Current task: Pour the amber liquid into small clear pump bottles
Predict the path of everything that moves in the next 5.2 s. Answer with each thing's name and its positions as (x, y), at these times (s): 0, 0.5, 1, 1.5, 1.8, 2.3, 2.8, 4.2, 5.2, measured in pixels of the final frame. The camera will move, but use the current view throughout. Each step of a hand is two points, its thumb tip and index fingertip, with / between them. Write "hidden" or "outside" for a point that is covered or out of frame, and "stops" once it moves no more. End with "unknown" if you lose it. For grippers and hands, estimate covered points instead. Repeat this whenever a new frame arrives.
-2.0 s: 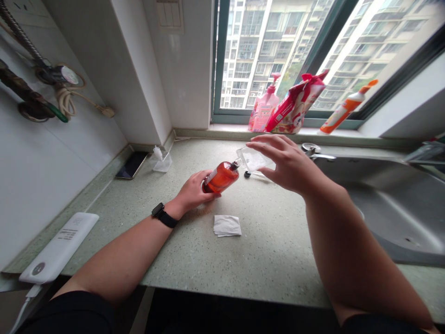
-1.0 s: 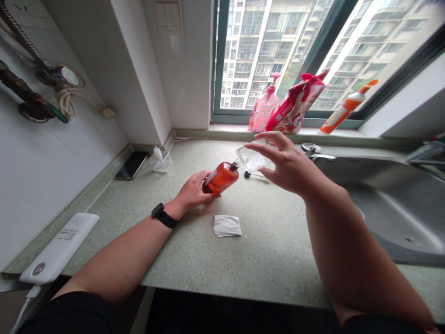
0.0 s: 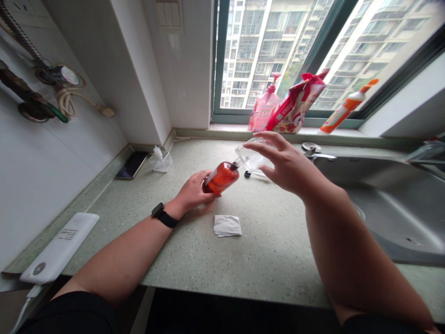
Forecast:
amber bottle: (221, 178) (221, 178) (222, 178) (221, 178) (221, 178) (220, 179) (221, 182) (220, 186) (220, 188)
clear square bottle: (252, 156) (251, 155) (251, 154) (250, 153) (249, 153) (244, 152) (241, 153) (227, 160) (225, 164)
right hand: (264, 164)/(242, 148) (264, 163)/(241, 148) (261, 165)/(241, 148) (251, 171)/(240, 149) (250, 170)/(239, 149) (249, 169)/(242, 135) (249, 170)/(242, 132) (245, 177)/(225, 146) (244, 180)/(222, 153)

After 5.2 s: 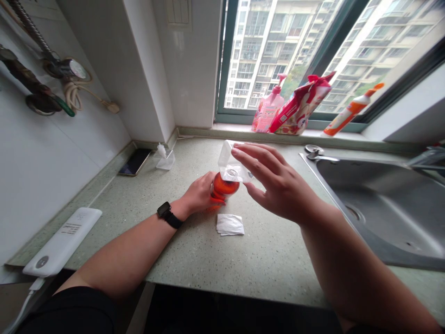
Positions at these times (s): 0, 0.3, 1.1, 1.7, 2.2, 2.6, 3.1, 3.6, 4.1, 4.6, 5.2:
amber bottle: (223, 187) (224, 188) (222, 190) (222, 191) (222, 190) (223, 188) (223, 185) (224, 181) (213, 171) (208, 169) (209, 167)
clear square bottle: (233, 162) (232, 163) (229, 167) (228, 168) (228, 167) (231, 164) (240, 157) (246, 157) (246, 172) (237, 184) (236, 191)
left hand: (224, 202)/(224, 180) (224, 202)/(224, 179) (224, 201)/(223, 187) (225, 201)/(223, 186) (224, 201)/(223, 186) (224, 201)/(225, 182) (225, 201)/(226, 178) (226, 200)/(221, 178) (218, 189)/(210, 170) (213, 177)/(199, 156) (236, 206)/(227, 182)
right hand: (250, 179)/(231, 151) (250, 180)/(231, 152) (251, 183)/(226, 160) (253, 184)/(224, 163) (253, 183)/(225, 163) (251, 180)/(228, 154) (248, 175)/(243, 137) (246, 172)/(246, 141) (250, 179)/(254, 164) (243, 185)/(241, 178) (245, 198)/(235, 185)

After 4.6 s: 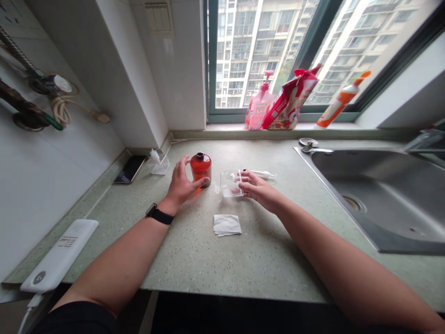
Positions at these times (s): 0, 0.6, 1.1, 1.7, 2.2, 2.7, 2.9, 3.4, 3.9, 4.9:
clear square bottle: (232, 184) (228, 191) (228, 196) (227, 194) (217, 193) (220, 196) (221, 201) (233, 215) (231, 218) (234, 200)
white pump head with tube: (264, 174) (264, 174) (262, 174) (267, 168) (255, 177) (252, 183) (243, 190) (242, 192) (242, 194) (235, 184)
left hand: (207, 178)/(191, 159) (231, 205)/(221, 183) (229, 204)/(222, 186) (228, 202)/(221, 184) (229, 203)/(221, 182) (231, 211)/(224, 181) (232, 213)/(228, 183) (232, 205)/(240, 196) (227, 203)/(240, 204) (230, 204)/(227, 183)
right hand: (237, 184)/(236, 177) (239, 197)/(229, 185) (265, 176)/(265, 167) (263, 173)/(266, 170) (256, 182)/(255, 177) (251, 190)/(250, 182) (241, 196)/(238, 188) (245, 197)/(234, 192) (244, 200)/(232, 192) (246, 186)/(237, 178)

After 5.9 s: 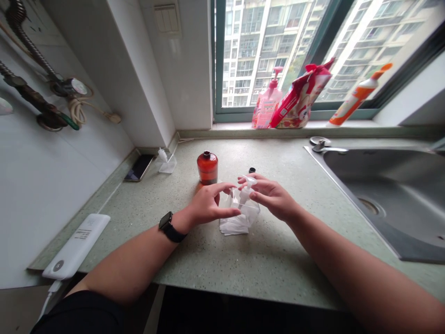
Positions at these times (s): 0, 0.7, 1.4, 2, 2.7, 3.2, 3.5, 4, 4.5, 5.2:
amber bottle: (208, 168) (208, 168) (208, 168) (208, 169) (205, 165) (222, 180) (224, 185) (223, 184) (225, 185) (199, 165)
clear square bottle: (243, 208) (155, 163) (152, 179) stops
white pump head with tube: (247, 190) (141, 156) (148, 170) stops
small black cap: (252, 171) (252, 171) (250, 173) (258, 172) (244, 144) (227, 165) (229, 166) (228, 166) (229, 167) (198, 146)
left hand: (243, 215)/(238, 189) (161, 167)/(141, 157) (156, 173)/(134, 166) (216, 177)/(204, 159) (216, 173)/(201, 156) (231, 192)/(222, 167) (231, 195)/(226, 170) (229, 193)/(223, 168) (230, 195)/(225, 170) (211, 169)/(196, 159)
right hand: (248, 196)/(239, 190) (256, 176)/(253, 173) (249, 179)/(244, 168) (257, 175)/(250, 170) (243, 142)/(250, 145) (226, 166)/(226, 162) (229, 169)/(226, 163) (237, 161)/(231, 149) (230, 169)/(223, 166) (234, 219)/(232, 214)

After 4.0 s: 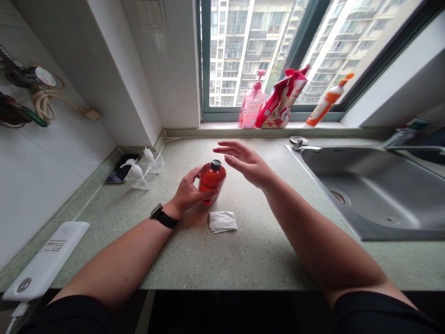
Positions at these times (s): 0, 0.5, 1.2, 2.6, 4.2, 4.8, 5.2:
amber bottle: (211, 183) (213, 183) (188, 164) (193, 164) (169, 153) (180, 159) (178, 160)
small black cap: (216, 164) (217, 166) (185, 145) (180, 147) (155, 139) (175, 143) (175, 145)
folded white tissue: (222, 221) (222, 221) (222, 221) (215, 181) (201, 183) (218, 170) (206, 218)
left hand: (218, 191)/(211, 166) (219, 193)/(213, 168) (199, 168)/(184, 158) (200, 168)/(188, 160) (177, 154)/(163, 149) (193, 165)/(176, 153) (190, 163)/(175, 155)
right hand: (224, 159)/(219, 148) (218, 167)/(211, 165) (223, 216)/(221, 211) (211, 176)/(215, 173) (209, 188)/(202, 189) (224, 173)/(216, 173) (215, 216)/(206, 221)

